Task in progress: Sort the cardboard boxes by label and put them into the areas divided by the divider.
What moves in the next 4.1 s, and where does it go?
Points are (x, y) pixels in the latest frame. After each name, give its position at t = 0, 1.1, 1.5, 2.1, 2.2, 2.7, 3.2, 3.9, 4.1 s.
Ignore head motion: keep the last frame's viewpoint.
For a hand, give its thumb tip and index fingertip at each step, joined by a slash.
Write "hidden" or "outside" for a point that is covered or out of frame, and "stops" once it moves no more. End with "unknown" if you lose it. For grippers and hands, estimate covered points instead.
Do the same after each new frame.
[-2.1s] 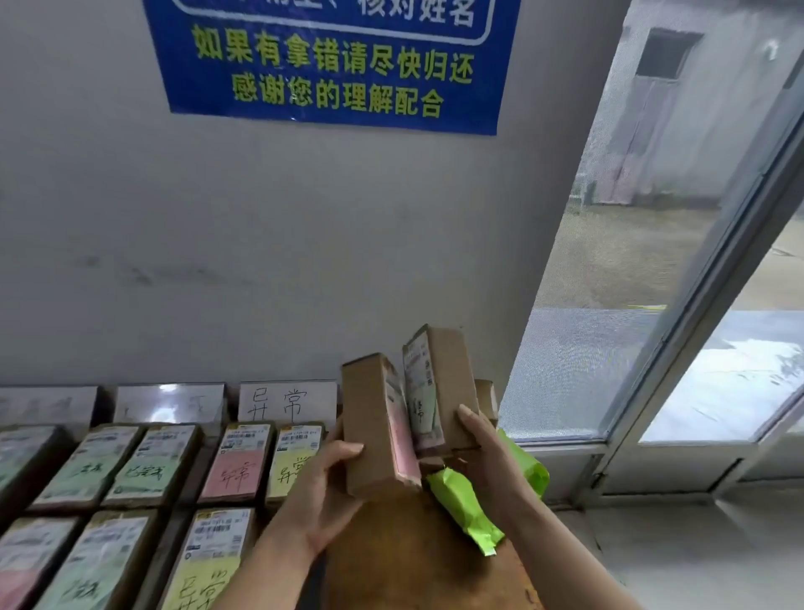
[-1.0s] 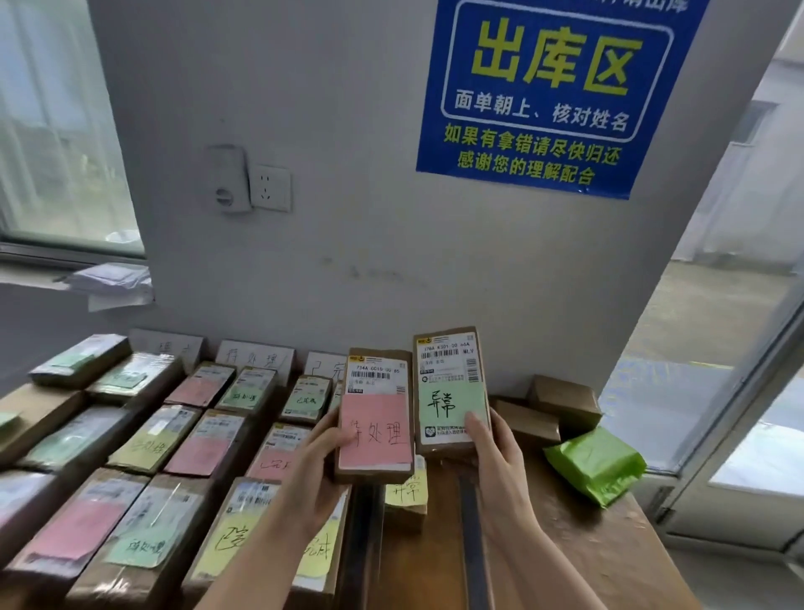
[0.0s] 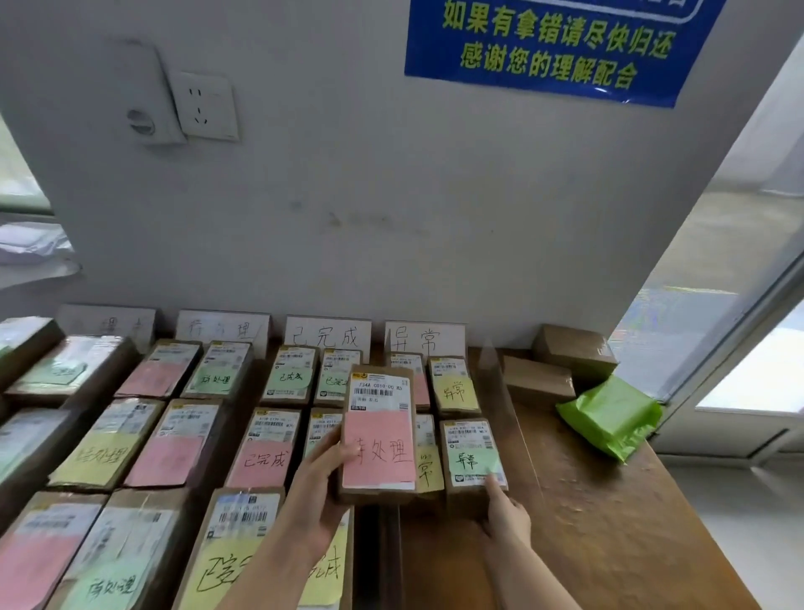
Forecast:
cardboard box with pink 待处理 note: (379, 433) (379, 441) (286, 509) outside outside outside (67, 381) (118, 339) (120, 338)
left hand: (367, 458)/(364, 426) (366, 461)/(363, 425) (272, 505)/(273, 466) (20, 602)/(23, 545) outside outside/(14, 470) (82, 402)/(97, 383) (118, 379)/(125, 369) (116, 383)/(125, 365)
right hand: (483, 477)/(492, 497) (418, 429)/(424, 423) (313, 505)/(338, 458) (67, 561)/(114, 533) (21, 569)/(71, 541) (52, 487)/(94, 472) (129, 395)/(144, 394) (155, 370)/(179, 357) (154, 370)/(177, 356)

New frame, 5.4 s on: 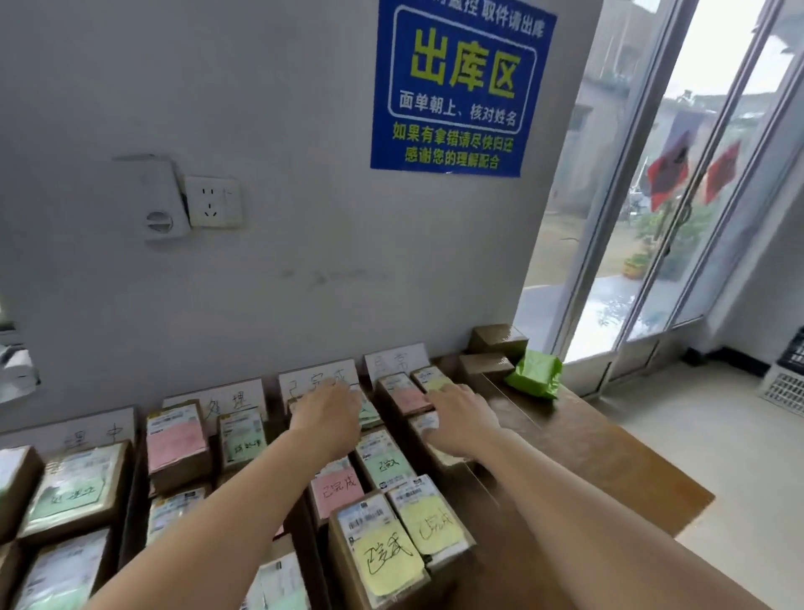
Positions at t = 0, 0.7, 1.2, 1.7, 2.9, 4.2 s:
cardboard box with pink 已完成 note: (485, 366) (485, 366) (485, 366) (485, 366) (513, 370) (460, 381)
bright green mailer bag: (535, 374) (535, 374) (535, 374) (535, 374) (557, 376) (514, 377)
left hand: (349, 414)/(354, 399) (537, 397)/(524, 380) (545, 361)/(534, 350) (520, 366)/(508, 359) (524, 356)/(515, 371) (473, 369)/(462, 373)
right hand: (422, 427)/(421, 388) (584, 416)/(579, 396) (576, 383)/(571, 367) (559, 381)/(549, 368) (557, 362)/(545, 372) (531, 377)/(505, 374)

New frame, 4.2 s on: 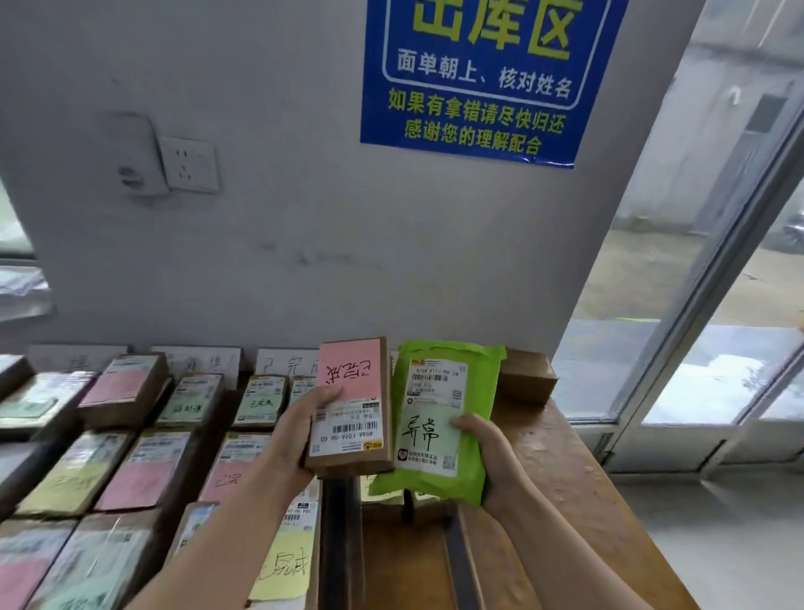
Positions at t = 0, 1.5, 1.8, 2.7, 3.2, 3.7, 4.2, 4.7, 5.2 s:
cardboard box with pink 已完成 note: (350, 405) (334, 512) (346, 529) (180, 506) (156, 455) (247, 391) (265, 390) stops
bright green mailer bag: (438, 420) (402, 593) (417, 568) stops
left hand: (348, 394)/(356, 396) (334, 503)/(312, 465) (355, 526)/(329, 466) (148, 526)/(70, 473) (94, 510)/(93, 459) (212, 409)/(198, 383) (240, 403)/(243, 392) (239, 410)/(243, 383) (255, 417)/(262, 405)
right hand: (444, 428)/(436, 413) (414, 565)/(427, 558) (415, 477)/(408, 483) (200, 509)/(218, 511) (137, 495)/(159, 492) (243, 407)/(251, 412) (271, 400)/(264, 396) (268, 403)/(269, 397) (305, 433)/(322, 411)

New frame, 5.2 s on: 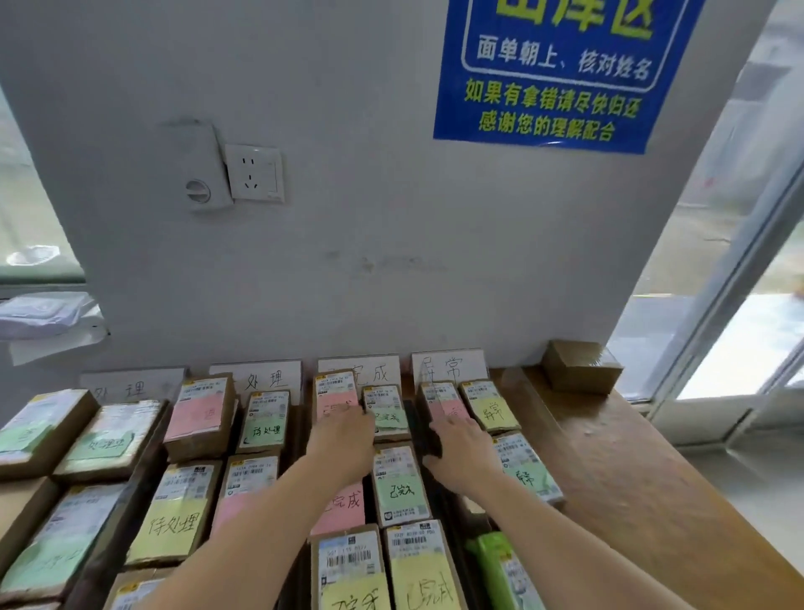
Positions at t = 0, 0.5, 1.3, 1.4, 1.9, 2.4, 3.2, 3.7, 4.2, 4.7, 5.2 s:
bright green mailer bag: (509, 575) (509, 575) (509, 575) (509, 575) (509, 575) (509, 575) (509, 575) (509, 575) (509, 575) (509, 575) outside
larger cardboard box with green 异常 note: (582, 366) (582, 366) (582, 366) (582, 366) (582, 366) (582, 363) (595, 375) (611, 373) (596, 366) (594, 440) (611, 509)
left hand: (369, 439)/(370, 425) (525, 440)/(519, 422) (657, 412)/(640, 390) (644, 399)/(629, 381) (597, 377)/(585, 365) (576, 381)/(560, 348) (570, 345)/(575, 375) (627, 356)/(599, 354) (589, 331)/(572, 345) (547, 430)/(544, 425) outside
right hand: (423, 452)/(430, 426) (609, 469)/(608, 440) (710, 431)/(701, 403) (698, 416)/(691, 392) (643, 387)/(636, 375) (609, 383)/(609, 363) (608, 351)/(598, 343) (631, 356)/(611, 349) (629, 354)/(609, 360) (651, 434)/(629, 433) (666, 507)/(644, 505)

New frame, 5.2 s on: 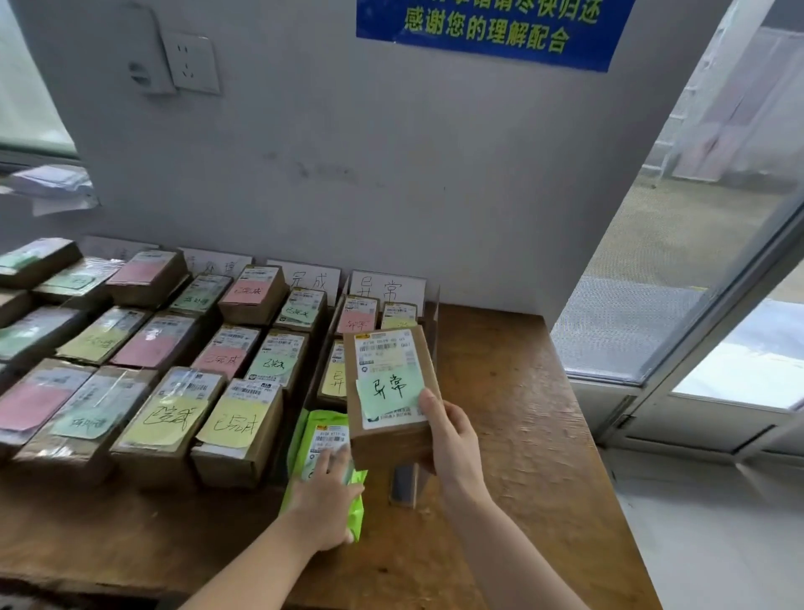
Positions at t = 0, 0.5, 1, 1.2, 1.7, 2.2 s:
larger cardboard box with green 异常 note: (391, 394) (380, 456) (388, 477) (384, 475) (389, 479) (392, 471)
left hand: (352, 533)/(363, 481) (341, 514)/(354, 447) (328, 517)/(341, 453) (340, 485)/(344, 447) (386, 520)/(367, 433) (392, 519)/(370, 424)
right hand: (420, 394)/(424, 399) (407, 458)/(408, 475) (417, 480)/(426, 494) (411, 479)/(419, 495) (421, 469)/(436, 473) (436, 466)/(443, 453)

